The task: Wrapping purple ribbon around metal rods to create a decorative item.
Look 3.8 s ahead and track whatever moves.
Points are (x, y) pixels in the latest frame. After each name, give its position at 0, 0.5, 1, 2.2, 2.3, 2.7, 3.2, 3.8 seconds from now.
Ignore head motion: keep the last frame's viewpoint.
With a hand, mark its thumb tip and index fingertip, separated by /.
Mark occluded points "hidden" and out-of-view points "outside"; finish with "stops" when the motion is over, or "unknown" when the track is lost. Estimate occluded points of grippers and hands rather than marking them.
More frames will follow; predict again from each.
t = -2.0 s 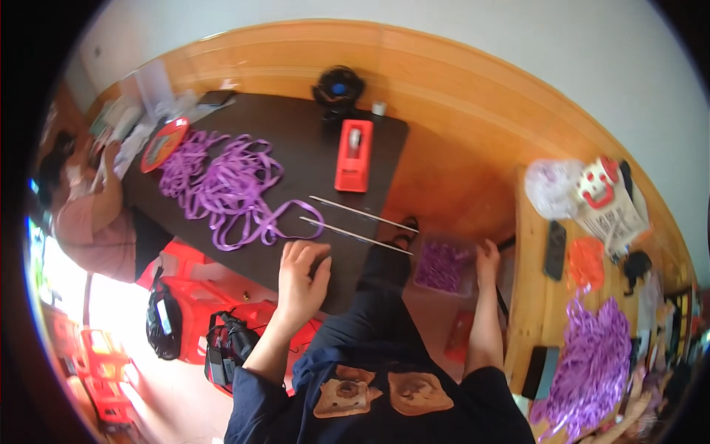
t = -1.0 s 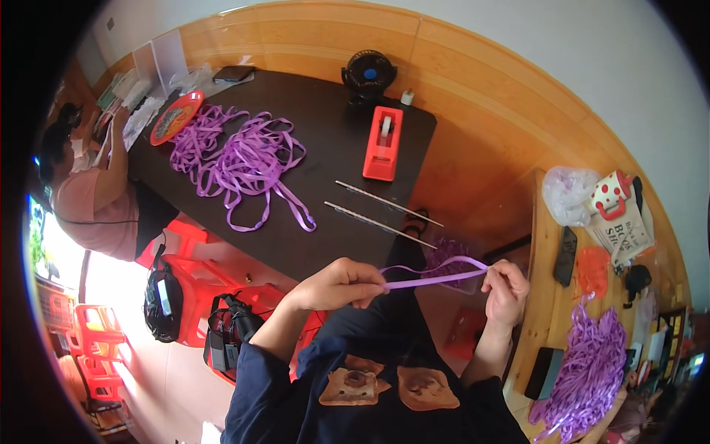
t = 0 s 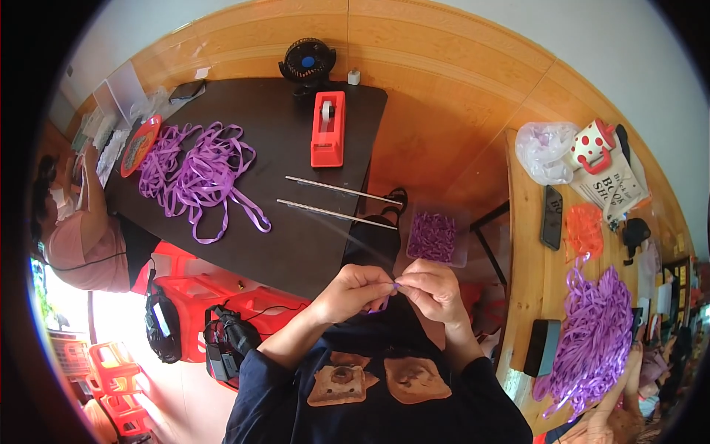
purple ribbon loop: (394, 287) (401, 278) (404, 227) (379, 244) (377, 247) (367, 260) stops
left hand: (391, 288)/(393, 297) (390, 286)/(394, 280) (398, 241)/(405, 240) (372, 281)/(381, 281) (369, 294)/(378, 297) (349, 308)/(360, 311) (345, 300)/(355, 297) (354, 325)/(361, 306)
right hand: (401, 289)/(400, 283) (413, 274)/(411, 266) (422, 208)/(415, 197) (364, 259)/(366, 256) (367, 275)/(369, 274) (360, 317)/(363, 327) (361, 318)/(355, 319) (353, 330)/(352, 333)

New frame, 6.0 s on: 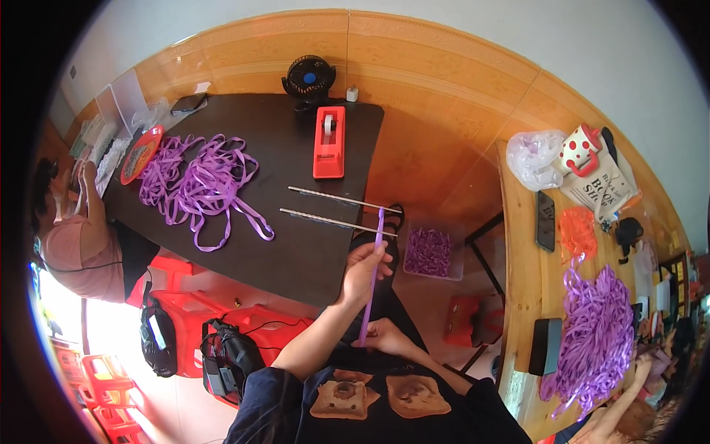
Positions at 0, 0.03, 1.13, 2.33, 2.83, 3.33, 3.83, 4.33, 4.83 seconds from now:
purple ribbon loop: (373, 275) (373, 275) (378, 249) (371, 248) (369, 244) (382, 202) (383, 211) (380, 219) (383, 201)
left hand: (380, 248)/(386, 245) (380, 248)/(387, 245) (374, 258)/(384, 258) (388, 210)/(391, 210) (356, 198)/(359, 197) (377, 306)/(384, 304) (385, 219)/(382, 203) stops
right hand: (355, 346)/(359, 347) (357, 345)/(362, 345) (392, 249)/(395, 236) (369, 261)/(371, 248) (381, 227)/(378, 222) (382, 188)/(384, 192) (386, 204)/(388, 206) (382, 194)/(386, 197) (382, 177)/(392, 172)

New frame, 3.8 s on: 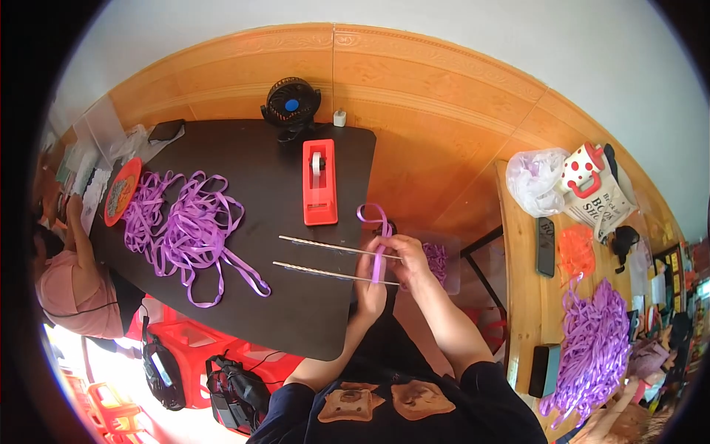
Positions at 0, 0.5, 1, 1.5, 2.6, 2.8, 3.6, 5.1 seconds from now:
purple ribbon loop: (379, 250) (377, 257) (379, 241) (377, 244) (377, 272) (376, 275) (373, 279) (377, 282)
left hand: (382, 260)/(379, 242) (380, 258)/(376, 240) (384, 262)/(373, 243) (382, 260)/(370, 240) (380, 292)/(387, 287) (378, 291)/(384, 286) (375, 298)/(380, 289) (374, 330)/(373, 331)
right hand: (383, 239)/(384, 242) (378, 230)/(382, 233) (378, 216)/(388, 209) (374, 223)/(379, 216) (381, 314)/(389, 298) (380, 321)/(386, 307) (371, 350)/(372, 339) (376, 322)/(371, 317)

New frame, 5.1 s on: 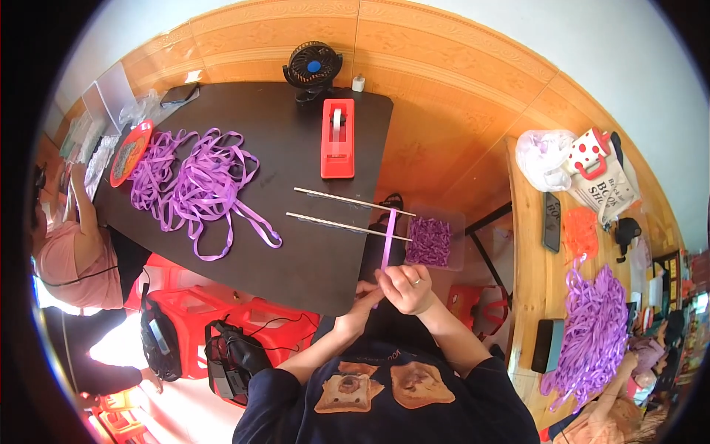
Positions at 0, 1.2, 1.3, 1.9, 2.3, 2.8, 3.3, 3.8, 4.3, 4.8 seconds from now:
purple ribbon loop: (388, 241) (392, 223) (393, 223) (382, 223) (383, 221) (384, 222) (387, 225) stops
left hand: (382, 291)/(381, 293) (392, 223)/(383, 203) (391, 223)/(383, 203) (382, 220)/(385, 210) (383, 225)/(387, 217) (384, 223)/(389, 216) (376, 242)/(391, 241) (371, 231)/(390, 241) (366, 226)/(389, 235) (368, 223)/(399, 238)
right hand: (385, 281)/(381, 275) (393, 204)/(391, 208) (394, 205)/(392, 209) (389, 243)/(392, 227) (382, 248)/(384, 237) (384, 249)/(384, 237) (381, 265)/(384, 245) (379, 270)/(383, 243) (413, 256)/(419, 239) (343, 147)/(349, 152)

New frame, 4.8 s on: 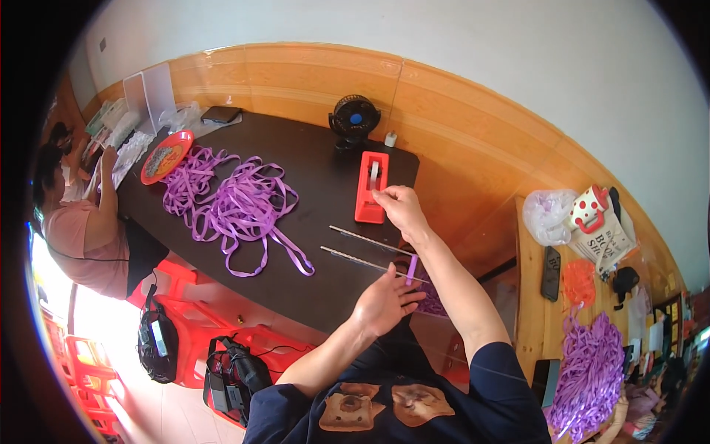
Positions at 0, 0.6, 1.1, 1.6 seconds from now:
right hand: (374, 195)/(378, 201) (372, 207)/(372, 214) (405, 228)/(405, 231) (416, 267)/(420, 272)

